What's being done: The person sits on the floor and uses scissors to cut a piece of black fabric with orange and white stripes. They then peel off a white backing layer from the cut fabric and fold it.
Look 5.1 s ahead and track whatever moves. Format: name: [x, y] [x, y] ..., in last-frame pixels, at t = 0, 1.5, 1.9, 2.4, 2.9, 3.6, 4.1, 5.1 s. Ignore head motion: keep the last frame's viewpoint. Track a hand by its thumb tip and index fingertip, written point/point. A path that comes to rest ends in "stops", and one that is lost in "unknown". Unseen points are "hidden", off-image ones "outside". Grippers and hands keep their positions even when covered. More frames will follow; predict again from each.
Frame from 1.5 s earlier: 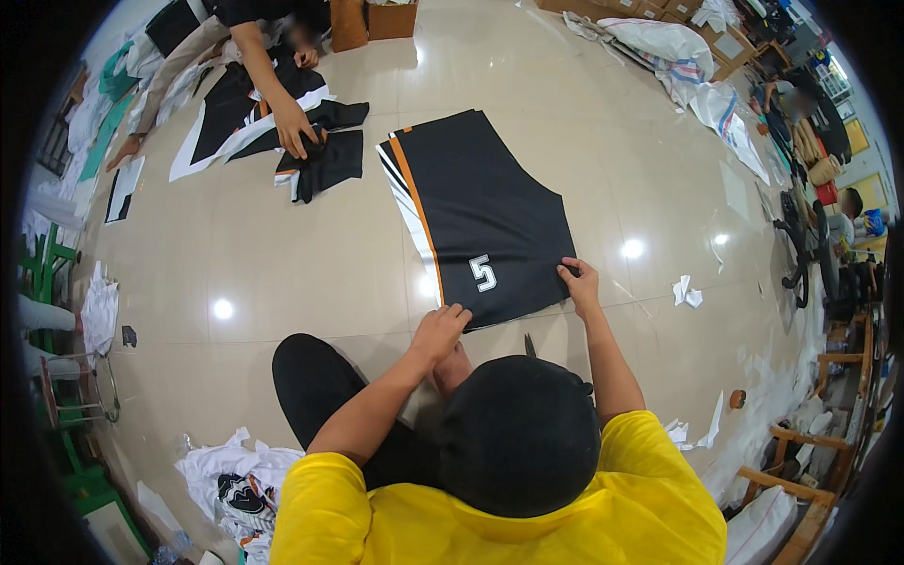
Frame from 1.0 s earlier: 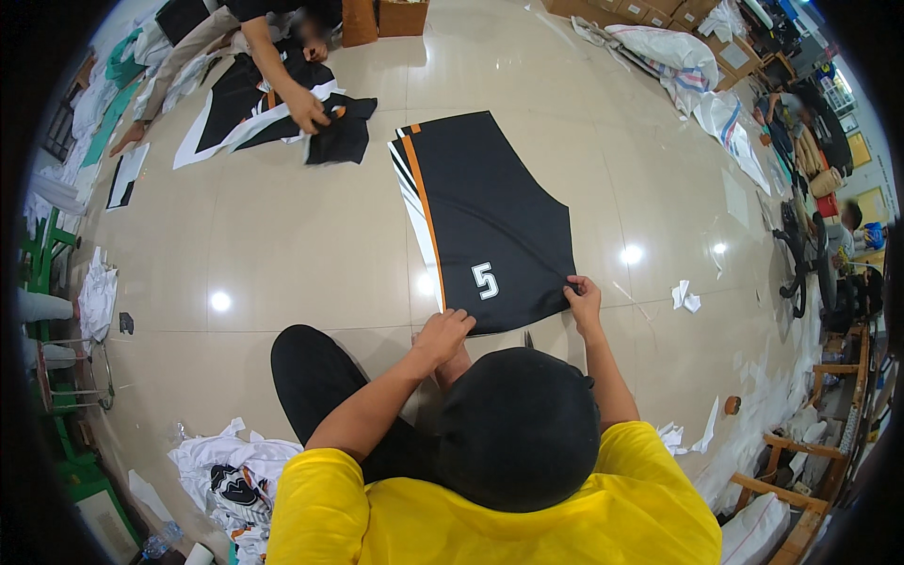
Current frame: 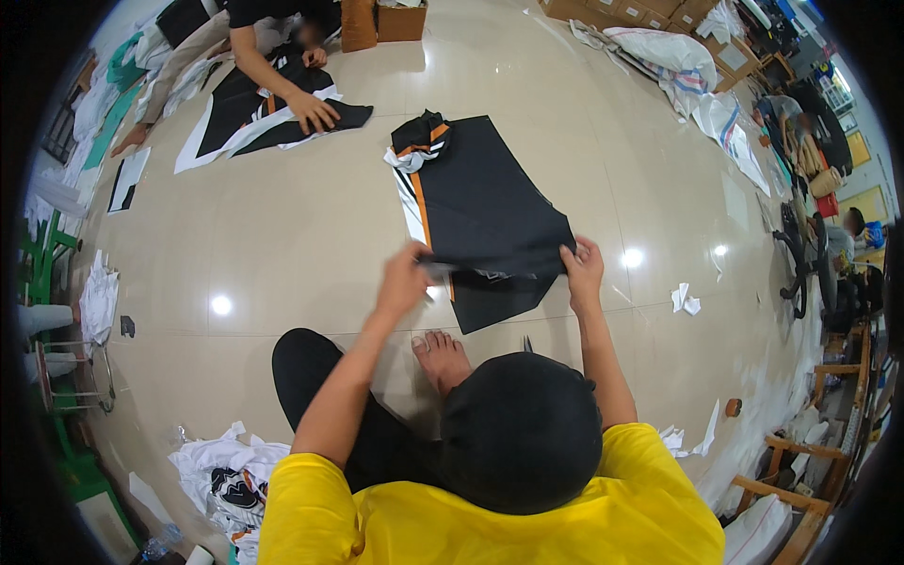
black fabric panel with number 5: [487, 205] [284, 299] [286, 277] stops
black striped fabric panel with pale reverse: [422, 138] [395, 141] [389, 213] [376, 255] [383, 224] [387, 293] [389, 284] [458, 91]
left hand: [420, 270]/[429, 255] [235, 387]/[231, 374] [353, 240]/[368, 234] [276, 268]/[290, 257] [278, 223]/[285, 214] [415, 304]/[411, 279] [358, 294]/[355, 273] [360, 94]/[376, 94]
right hand: [565, 252]/[577, 240] [426, 141]/[428, 138] [409, 137]/[404, 145] [519, 181]/[508, 183] [553, 161]/[532, 155] [459, 237]/[465, 218] [481, 238]/[466, 241] [569, 50]/[559, 48]

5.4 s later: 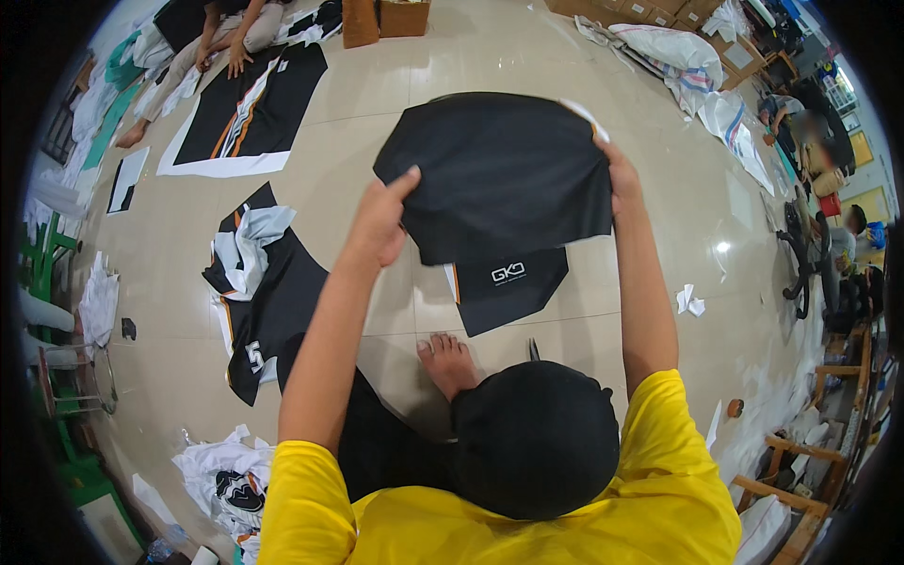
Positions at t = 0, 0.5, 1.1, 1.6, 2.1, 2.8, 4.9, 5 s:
black fabric panel with GKO logo: [504, 280] [504, 280] [504, 280] [504, 280] [504, 280] [503, 219] [605, 254] [605, 254]
black striped fabric panel with pale reverse: [497, 181] [492, 208] [488, 213] [475, 217] [395, 239] [386, 241] [408, 165] [413, 166]
left hand: [419, 168]/[427, 167] [461, 266]/[458, 268] [459, 293]/[453, 294] [447, 250]/[447, 252] [350, 289]/[353, 291] [333, 298]/[314, 293] [335, 195]/[335, 189] [343, 201]/[341, 196]
right hand: [593, 138]/[575, 131] [562, 226]/[561, 228] [560, 248]/[561, 250] [505, 198]/[495, 196] [441, 299]/[441, 285] [570, 266]/[579, 267] [524, 164]/[540, 145] [522, 172]/[537, 153]

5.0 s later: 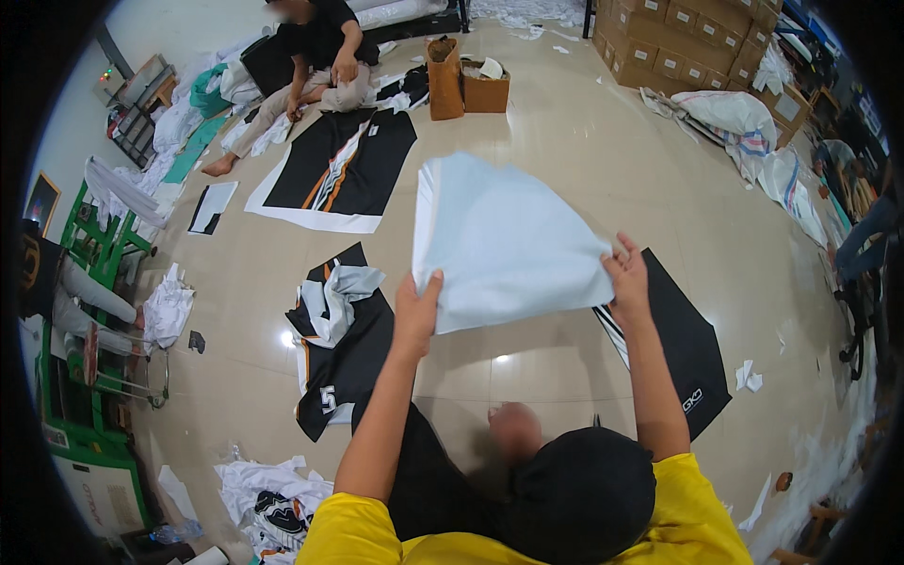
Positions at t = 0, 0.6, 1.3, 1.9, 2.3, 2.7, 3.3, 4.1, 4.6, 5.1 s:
black striped fabric panel with pale reverse: [504, 246] [496, 284] [490, 286] [450, 295] [454, 297] [464, 300] [586, 279] [622, 295] [606, 307] [605, 313]
left hand: [439, 273]/[436, 267] [448, 353]/[436, 345] [422, 358]/[413, 350] [371, 335]/[376, 332] [484, 357]/[484, 349] [457, 354]/[471, 355] [477, 271]/[496, 263] [570, 295]/[562, 292] [571, 356]/[549, 349] [565, 371]/[553, 367]
right hand: [602, 257]/[615, 237] [568, 335]/[582, 317] [590, 347]/[603, 326] [515, 285]/[525, 276] [482, 330]/[481, 333] [462, 291]/[443, 285] [673, 228]/[657, 225] [699, 312]/[690, 307] [669, 365]/[668, 364] [668, 368]/[671, 365]

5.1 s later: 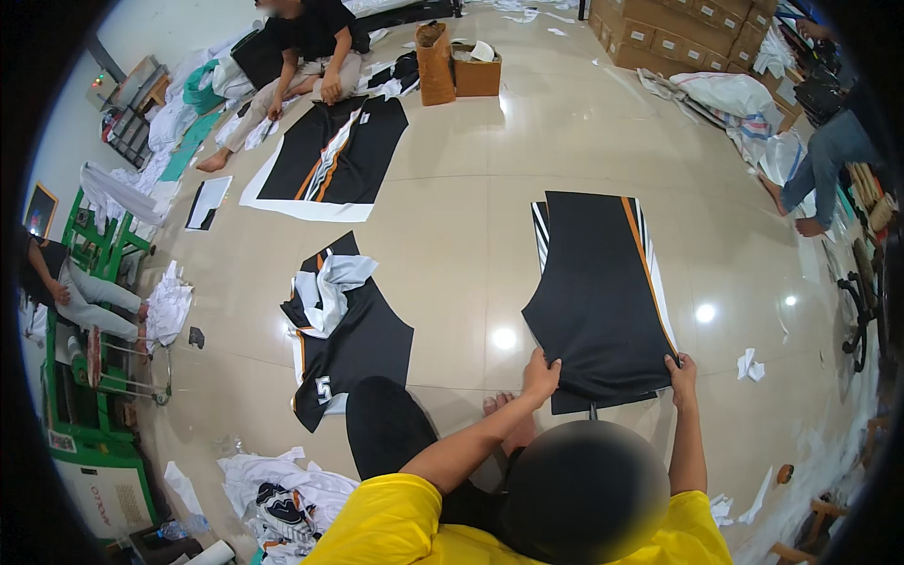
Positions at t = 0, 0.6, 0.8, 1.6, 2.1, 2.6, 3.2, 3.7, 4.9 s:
black striped fabric panel with pale reverse: [600, 299] [598, 302] [593, 291] [533, 301] [570, 315] [546, 345] [612, 176] [609, 264] [628, 241]
left hand: [560, 359]/[548, 355] [558, 371]/[546, 368] [566, 317]/[562, 326] [518, 290]/[515, 260] [512, 314]/[511, 281] [533, 348]/[529, 306] [516, 149]/[529, 151] [557, 288]/[558, 294] [574, 226]/[578, 236]
right hand: [666, 356]/[669, 353] [670, 336]/[663, 338] [630, 297]/[617, 294] [562, 303]/[537, 294] [676, 314]/[674, 275] [628, 344]/[625, 333] [717, 167]/[720, 142] [691, 293]/[703, 269] [704, 225]/[699, 226]

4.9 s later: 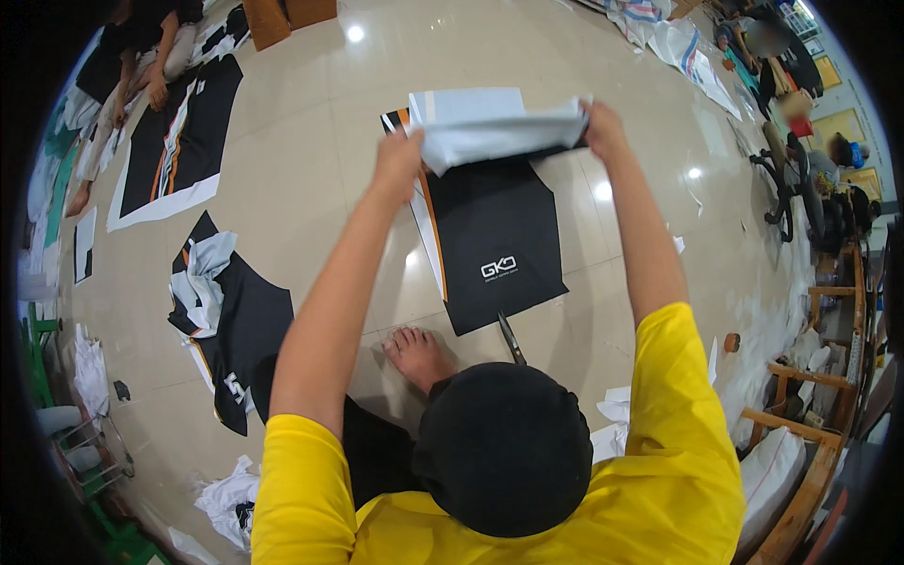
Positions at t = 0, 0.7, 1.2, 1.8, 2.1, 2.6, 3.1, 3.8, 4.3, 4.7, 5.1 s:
black fabric panel with GKO logo: [490, 226] [490, 226] [490, 226] [490, 226] [490, 226] [490, 226] [490, 226] hidden hidden hidden [476, 312]
black striped fabric panel with pale reverse: [494, 130] [480, 178] [481, 206] [477, 211] [477, 212] [480, 216] [481, 218] [483, 218] [486, 216] [483, 210] [473, 206]
black-handled scissors: [511, 343] [511, 343] [511, 343] [511, 343] [511, 343] [511, 343] [511, 343] [511, 343] [559, 373] stops
left hand: [425, 127]/[432, 136] [438, 233]/[437, 237] [452, 285]/[446, 294] [448, 294]/[442, 305] [446, 295]/[439, 307] [442, 298]/[437, 304] [438, 306]/[434, 310] [438, 315]/[422, 300] [452, 337]/[458, 319] [451, 323]/[451, 316] [428, 318]/[426, 312]
right hand: [585, 101]/[579, 102] [581, 175]/[582, 174] [569, 226]/[571, 225] [571, 238]/[573, 243] [570, 239]/[574, 245] [572, 244]/[576, 248] [569, 251]/[574, 255] [543, 296]/[555, 289] [553, 362]/[563, 353] [516, 316]/[517, 293] [530, 305]/[520, 284]

